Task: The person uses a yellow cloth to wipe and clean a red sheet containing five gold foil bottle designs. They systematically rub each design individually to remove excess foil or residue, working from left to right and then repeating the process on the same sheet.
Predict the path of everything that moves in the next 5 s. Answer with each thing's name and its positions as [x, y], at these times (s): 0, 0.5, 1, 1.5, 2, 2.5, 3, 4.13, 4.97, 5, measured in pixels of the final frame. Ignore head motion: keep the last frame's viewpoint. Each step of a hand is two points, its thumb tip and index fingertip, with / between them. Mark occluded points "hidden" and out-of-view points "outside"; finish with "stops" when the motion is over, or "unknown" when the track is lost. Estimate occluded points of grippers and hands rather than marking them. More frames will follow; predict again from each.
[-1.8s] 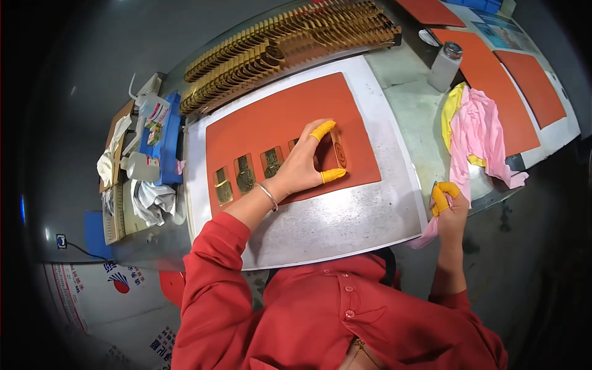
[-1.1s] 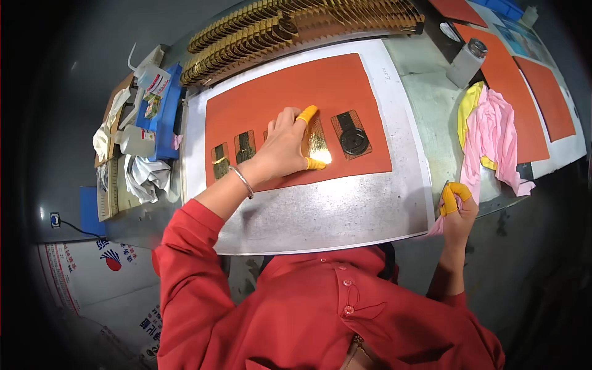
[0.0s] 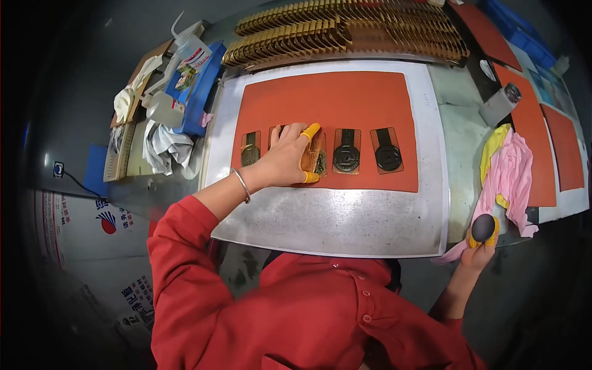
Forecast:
gold foil plate with black design: [275, 135] [275, 135] [286, 150] stops
gold foil plate with black design: [316, 155] [322, 151] [317, 142] stops
small pink cloth: [451, 253] [444, 256] [447, 254] [453, 253] [443, 253] [446, 258] [530, 207] hidden [325, 137] [325, 136]
dark round disc tool: [483, 228] [480, 220] [471, 211] [474, 208] [474, 207] [473, 206] hidden hidden hidden hidden
left hand: [313, 176]/[316, 127] [323, 173]/[328, 130] [288, 166]/[295, 121] [285, 173]/[287, 128] [257, 165]/[267, 133] [252, 158]/[248, 131] [223, 146]/[228, 153] [238, 191]/[229, 172] [227, 139]/[221, 125] [228, 138]/[222, 125]
right hand: [492, 229]/[490, 218] [489, 219]/[486, 214] [480, 209]/[478, 205] [482, 207]/[481, 203] [473, 210]/[472, 207] [482, 196]/[476, 198] [557, 139]/[554, 142] [529, 87]/[528, 83] [262, 137]/[265, 134] [263, 136]/[266, 134]

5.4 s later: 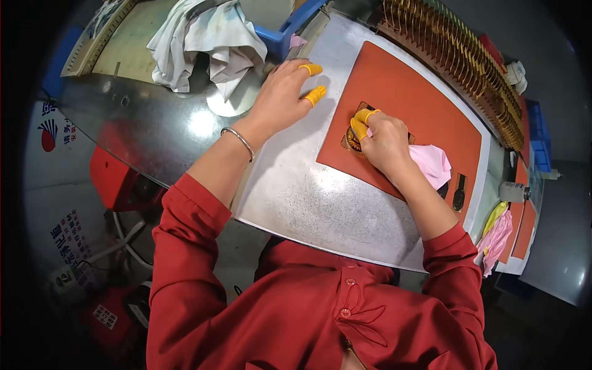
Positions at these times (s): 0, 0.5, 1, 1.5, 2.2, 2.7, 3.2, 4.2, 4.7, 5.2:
small pink cloth: [430, 164] [428, 167] [434, 164] [428, 168] [443, 167] [435, 171] [438, 178] [435, 152] stops
right hand: [358, 127]/[359, 122] [354, 131]/[354, 125] [367, 122]/[368, 117] [359, 139]/[358, 132] [369, 125]/[373, 120] [367, 139]/[368, 135] [371, 149]/[372, 145] [375, 111]/[374, 106] stops

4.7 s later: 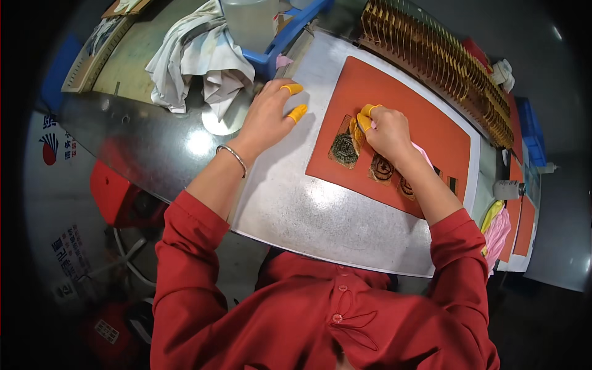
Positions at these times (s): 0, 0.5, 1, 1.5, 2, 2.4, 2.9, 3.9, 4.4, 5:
gold foil plate with black design: [346, 143] [346, 143] [346, 143] [346, 143] [346, 143] [346, 143] [346, 143] [346, 143] [368, 155] [350, 141]
small pink cloth: [422, 155] [423, 154] [424, 156] [434, 167] [430, 161] [421, 162] [427, 159] [481, 185] hidden hidden
left hand: [300, 108]/[298, 90] [300, 107]/[299, 90] [301, 108]/[299, 91] [300, 108]/[299, 91] [297, 108]/[297, 91] [298, 109]/[296, 92] [298, 108]/[298, 92] [285, 117]/[289, 92] [337, 175]/[360, 134] [339, 161]/[350, 120]
right hand: [363, 124]/[364, 120] [364, 123]/[365, 119] [366, 126]/[364, 122] [356, 126]/[356, 122] [363, 138]/[363, 134] [357, 152]/[360, 150] [356, 136]/[358, 133] [493, 183]/[493, 176] [522, 188]/[523, 186] [526, 184]/[525, 181]

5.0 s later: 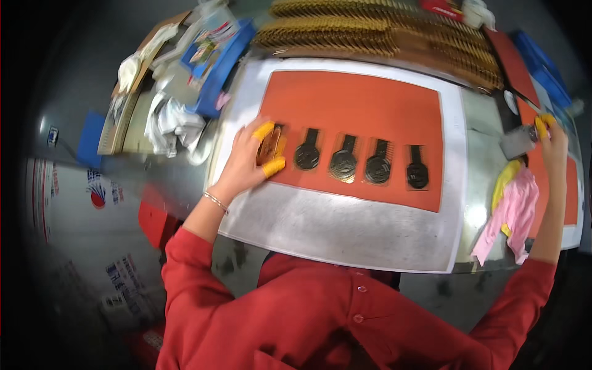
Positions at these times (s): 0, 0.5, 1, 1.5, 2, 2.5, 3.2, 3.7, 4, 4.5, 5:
small pink cloth: hidden [392, 163] [388, 163] [381, 165] [389, 164] [387, 163] [388, 165] [390, 151] [388, 148] [387, 150] [404, 149]
left hand: [276, 164]/[269, 127] [252, 128]/[246, 111] [253, 132]/[250, 116] [250, 131]/[245, 118] stops
right hand: [535, 119]/[534, 117] [315, 143]/[322, 138] [321, 146]/[325, 141] [314, 155]/[317, 150] [319, 142]/[323, 138] [322, 151]/[324, 145] [325, 158]/[325, 156] [326, 143]/[324, 140] [326, 150]/[324, 146] [329, 166]/[329, 163] [335, 144]/[336, 140]

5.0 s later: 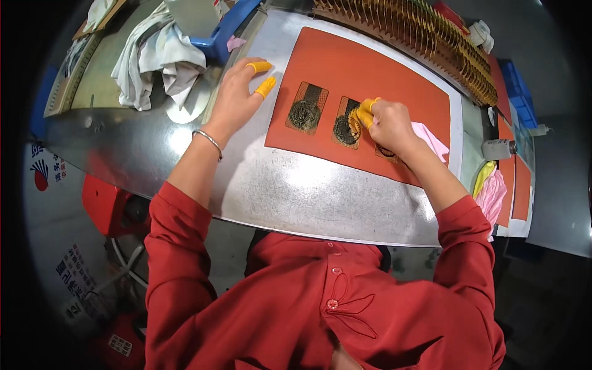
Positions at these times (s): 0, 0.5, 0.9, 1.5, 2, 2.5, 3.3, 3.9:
small pink cloth: [431, 142] [429, 142] [423, 146] [424, 149] [425, 137] [424, 134] stops
right hand: [360, 121]/[362, 117] [362, 131]/[364, 128] [360, 142]/[366, 139] [357, 135]/[357, 133] [356, 107]/[356, 104] [357, 107]/[357, 104] [357, 116]/[358, 112] [362, 117]/[363, 111]

